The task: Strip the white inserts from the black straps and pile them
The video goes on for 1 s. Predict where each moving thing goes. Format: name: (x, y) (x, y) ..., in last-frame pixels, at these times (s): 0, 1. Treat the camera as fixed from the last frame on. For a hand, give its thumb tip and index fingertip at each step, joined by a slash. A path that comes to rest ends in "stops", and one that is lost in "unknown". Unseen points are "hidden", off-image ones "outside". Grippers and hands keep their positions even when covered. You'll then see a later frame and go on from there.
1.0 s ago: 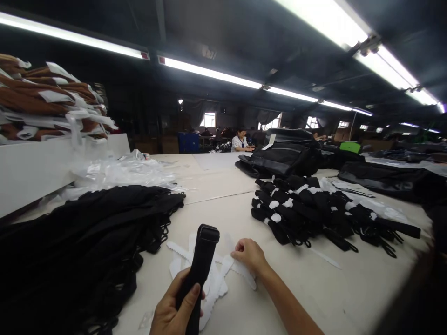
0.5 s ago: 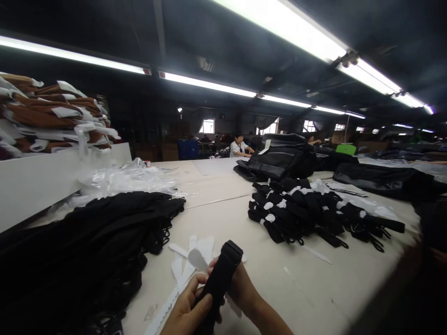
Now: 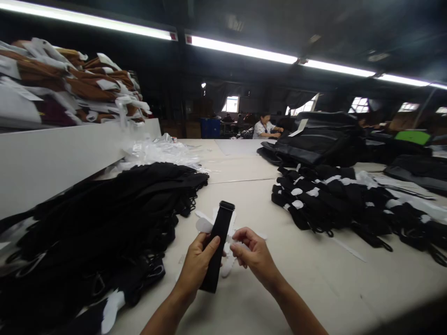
black strap with buckle: (217, 244) (220, 263)
white serrated paper strip: (208, 226) (220, 245)
left hand: (221, 236)/(221, 240) (226, 252)/(228, 246)
right hand: (229, 245)/(232, 241) (230, 252)/(229, 257)

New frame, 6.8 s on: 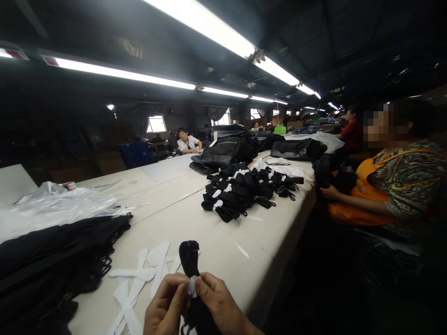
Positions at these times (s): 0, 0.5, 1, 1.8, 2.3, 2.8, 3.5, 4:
black strap with buckle: (193, 282) (223, 191) hidden hidden hidden hidden hidden hidden
left hand: (189, 281)/(188, 288) (103, 316)/(108, 315) outside unknown
right hand: (198, 282)/(191, 289) (220, 183)/(222, 183) (224, 235)/(221, 235) (190, 267)/(188, 255) unknown

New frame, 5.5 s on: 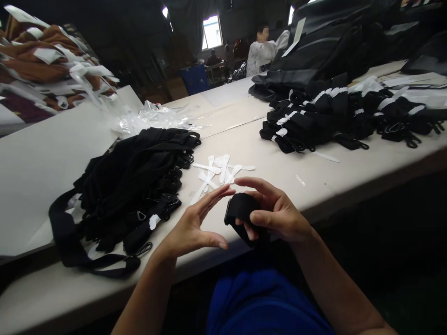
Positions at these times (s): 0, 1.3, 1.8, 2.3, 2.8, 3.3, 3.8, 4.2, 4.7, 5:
black strap with hooks: (244, 214) (251, 205) (191, 170) (208, 174) (191, 174) (195, 177) (196, 191) (203, 194) (204, 191) (203, 188)
white serrated paper strip: hidden hidden (223, 168) (209, 156) (185, 168) (190, 174) (201, 178) (202, 176) stops
left hand: (228, 249)/(227, 192) (244, 222)/(246, 216) (191, 167)/(197, 171) (203, 175)/(206, 172) (193, 171)/(197, 169) (195, 172)/(199, 176) (202, 179)/(209, 177) (206, 181)/(210, 179) (207, 182)/(209, 176) (203, 180)/(203, 170)
right hand: (251, 216)/(234, 181) (250, 180)/(244, 174) (222, 163)/(226, 160) (212, 159)/(214, 162) (199, 172)/(202, 174) (197, 177)/(200, 176) (201, 175)/(201, 179) (202, 175)/(206, 179) (204, 173)/(205, 174) (204, 176)/(201, 176)

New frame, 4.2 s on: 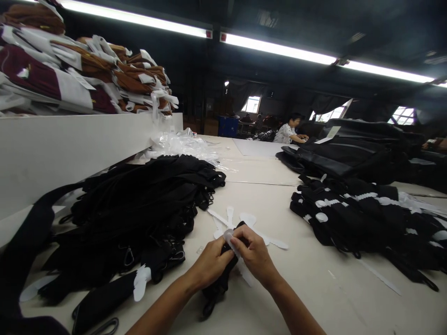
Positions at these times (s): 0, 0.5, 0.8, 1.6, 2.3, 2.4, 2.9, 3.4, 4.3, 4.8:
black strap with hooks: (225, 265) (226, 260) (224, 254) (225, 253) (225, 258) (226, 255) (228, 257) (221, 239) (213, 233) (231, 244)
white serrated paper strip: (230, 237) (229, 234) (227, 232) (228, 233) (230, 232) (230, 233) (227, 230) (232, 227) (223, 221) (228, 233)
white serrated paper strip: hidden hidden hidden hidden hidden hidden hidden hidden (253, 237) (276, 248)
left hand: (233, 247)/(237, 245) (233, 247)/(235, 238) (229, 242)/(231, 227) (230, 241)/(231, 225) (225, 247)/(234, 229) (230, 244)/(234, 230) (235, 234)/(235, 234) (225, 225)/(224, 223) (214, 215)/(214, 207) (229, 236)/(229, 226)
right hand: (233, 237)/(234, 244) (234, 234)/(234, 235) (232, 239)/(229, 236) (233, 237)/(231, 239) (234, 238)/(231, 246) (236, 237)/(232, 241) (236, 236)/(235, 239) (258, 216)/(250, 218) (262, 228)/(260, 227) (235, 236)/(228, 231)

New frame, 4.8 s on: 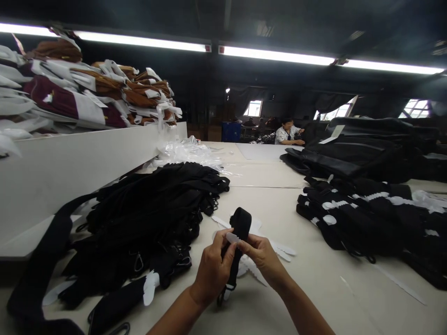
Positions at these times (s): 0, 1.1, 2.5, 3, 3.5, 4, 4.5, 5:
black strap with hooks: (235, 248) (232, 254) (228, 271) (230, 264) (232, 263) (232, 263) (228, 269) (227, 263)
white serrated paper strip: (232, 238) (231, 234) (239, 247) (230, 250) (225, 246) stops
left hand: (233, 241)/(233, 231) (237, 241)/(236, 242) (234, 250)/(236, 252) (229, 243)/(225, 238) (226, 241)/(223, 240) (219, 244)/(223, 247) (223, 244)/(222, 245) (229, 240)/(224, 246)
right hand: (238, 240)/(232, 236) (236, 242)/(234, 232) (235, 241)/(234, 245) (227, 244)/(225, 248) (227, 249)/(230, 252) (224, 245)/(224, 248) (226, 246)/(224, 245) (230, 247)/(231, 248)

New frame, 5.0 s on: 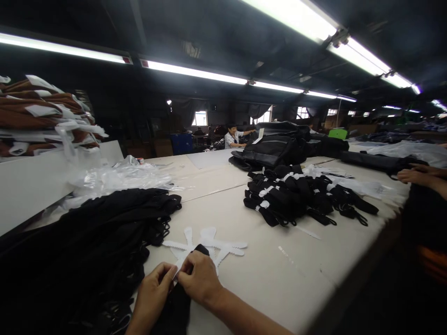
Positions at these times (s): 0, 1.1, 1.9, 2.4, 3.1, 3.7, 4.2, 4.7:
black strap with hooks: (180, 293) (183, 269) hidden hidden hidden hidden hidden hidden
white serrated paper strip: (177, 274) (179, 263) hidden hidden hidden hidden hidden hidden
black strap with hooks: hidden hidden (141, 220) (127, 192) (256, 259) (321, 330) outside (262, 287)
left hand: (179, 265)/(177, 274) (170, 264)/(172, 263) (147, 255)/(151, 262) (154, 255)/(156, 260) unknown
right hand: (181, 273)/(182, 274) (180, 273)/(180, 253) (148, 224)/(142, 214) (146, 173)/(138, 167) (307, 245)/(287, 224) unknown

